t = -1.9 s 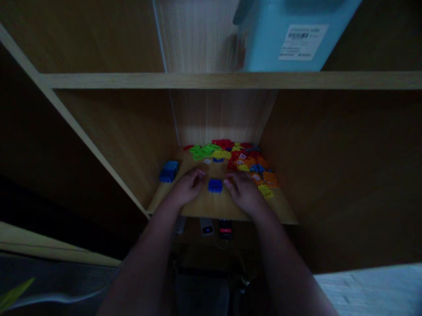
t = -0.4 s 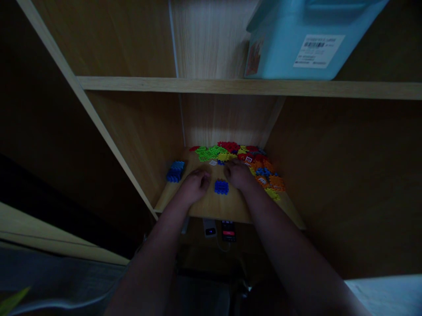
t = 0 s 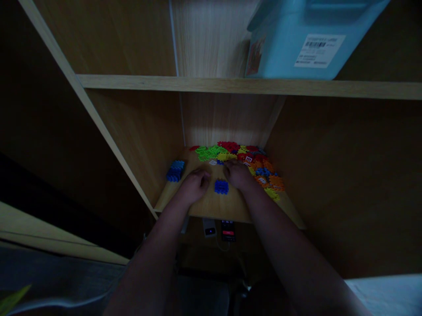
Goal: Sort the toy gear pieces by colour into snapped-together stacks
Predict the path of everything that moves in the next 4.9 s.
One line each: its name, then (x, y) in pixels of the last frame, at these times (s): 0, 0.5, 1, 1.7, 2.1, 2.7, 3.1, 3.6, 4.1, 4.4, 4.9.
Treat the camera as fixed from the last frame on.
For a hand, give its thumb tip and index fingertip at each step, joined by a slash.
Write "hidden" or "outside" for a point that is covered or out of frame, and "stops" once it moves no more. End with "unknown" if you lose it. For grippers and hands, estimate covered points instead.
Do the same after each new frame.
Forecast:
dark blue gear piece: (221, 162) (222, 167) (226, 165) (229, 156) (225, 160) (221, 164) (228, 159) (222, 159) (211, 168) (212, 168) (221, 183)
light blue gear piece: hidden hidden hidden (228, 153) (221, 151) (212, 165) (206, 161) (203, 159) (207, 165) (207, 164) (202, 163)
left hand: (208, 179)/(211, 179) (208, 179)/(211, 179) (207, 179)/(211, 179) (209, 178)/(212, 178) (208, 178)/(211, 175) (208, 180)/(215, 171) (204, 175)/(210, 165) (207, 172)/(208, 164) (205, 169)/(205, 178) (205, 168)/(205, 175) (199, 172)/(206, 167)
right hand: (225, 168)/(224, 164) (224, 168)/(226, 169) (230, 158)/(230, 160) (235, 155)/(237, 153) (229, 160)/(231, 156) (227, 166)/(223, 170) (234, 160)/(228, 159) (222, 166)/(222, 157) (213, 177)/(214, 163) (214, 175)/(218, 166) (223, 190)/(227, 179)

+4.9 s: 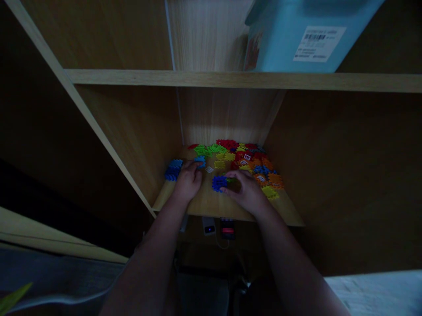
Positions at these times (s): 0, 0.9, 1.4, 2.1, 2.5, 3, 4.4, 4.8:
light blue gear piece: (200, 162) (200, 161) (200, 161) (200, 161) (200, 162) (200, 162) (209, 169) (214, 176)
left hand: (197, 171)/(204, 165) (197, 171)/(204, 165) (198, 172)/(204, 166) (199, 172)/(205, 166) (199, 172)/(204, 166) (198, 172)/(205, 166) (207, 172)/(206, 168) (212, 176)/(209, 168)
right hand: (222, 188)/(225, 177) (227, 181)/(232, 173) (224, 188)/(226, 179) (223, 190)/(225, 180) (223, 191)/(224, 179) (224, 191)/(224, 179) (223, 184)/(221, 175) (220, 186)/(218, 173)

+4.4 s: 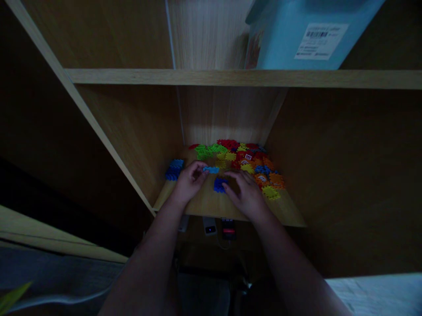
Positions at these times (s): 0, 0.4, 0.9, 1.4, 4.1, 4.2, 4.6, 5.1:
light blue gear piece: (210, 169) (215, 176) (215, 176) (185, 158) (176, 162) stops
left hand: (208, 172)/(207, 168) (213, 176)/(210, 168) (211, 173)/(208, 167) (204, 177)/(203, 178) unknown
right hand: (224, 185)/(222, 175) (221, 187)/(219, 173) (220, 186)/(222, 179) (190, 165)/(192, 157) (182, 163)/(183, 160) (195, 166)/(194, 164) (228, 196)/(230, 178) (226, 190)/(224, 176)

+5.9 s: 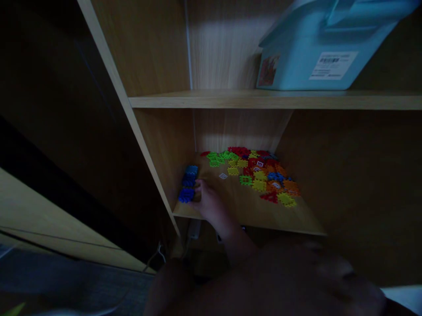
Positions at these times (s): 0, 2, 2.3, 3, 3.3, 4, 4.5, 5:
yellow square gear piece: (259, 185) (259, 185) (259, 185) (259, 185) (258, 185) (255, 185) (243, 192) (241, 191)
left hand: outside (337, 295)/(347, 304) (346, 305)/(340, 311) (359, 302)/(338, 310) (281, 217)/(272, 219) (231, 189)/(232, 191) (238, 193)/(243, 193) (244, 197)/(242, 193)
right hand: (191, 203)/(194, 182) (179, 207)/(181, 207) (180, 206)/(182, 206) (192, 206)/(193, 209) (248, 184)/(246, 186) (258, 190)/(257, 192) (249, 193)/(243, 192) (254, 189)/(257, 182)

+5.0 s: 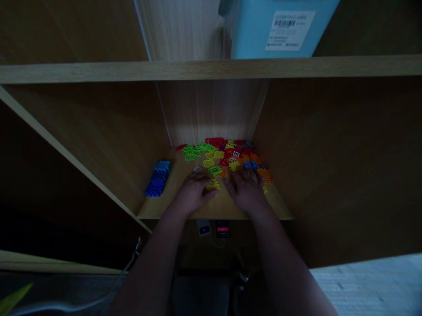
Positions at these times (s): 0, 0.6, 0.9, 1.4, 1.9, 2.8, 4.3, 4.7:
yellow gear piece: (234, 166) hidden hidden hidden (220, 180) (217, 184) stops
left hand: (216, 191)/(215, 187) (215, 191)/(216, 183) (214, 191)/(217, 184) (216, 190)/(217, 178) (213, 193)/(215, 177) (210, 192)/(212, 176) (207, 191)/(211, 179) (207, 191)/(212, 181)
right hand: (228, 182)/(232, 174) (225, 183)/(224, 179) (224, 184)/(225, 181) (224, 186)/(217, 186) (225, 183)/(225, 177) (219, 190)/(218, 180) stops

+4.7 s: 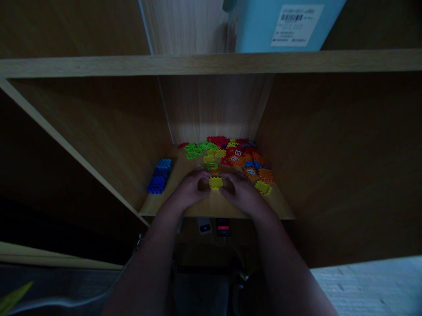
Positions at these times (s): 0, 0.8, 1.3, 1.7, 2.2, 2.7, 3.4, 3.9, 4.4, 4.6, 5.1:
yellow gear piece: (263, 187) (263, 187) (263, 187) (263, 187) (263, 187) (263, 187) (263, 187) (260, 185) (252, 179) (249, 176) (215, 180)
left hand: (209, 189)/(213, 179) (209, 190)/(213, 180) (209, 190)/(215, 182) (210, 192)/(216, 187) (211, 190)/(216, 188) (211, 189)/(216, 188) (210, 190)/(214, 187) (211, 190)/(214, 182) (211, 190)/(213, 180) (211, 189)/(213, 179) (216, 190)/(215, 174)
right hand: (221, 188)/(219, 178) (219, 190)/(217, 177) (219, 190)/(217, 178) (219, 190)/(217, 179) (226, 187)/(221, 185) (221, 189)/(219, 188) (222, 186)/(221, 186) (261, 191)/(260, 185) unknown

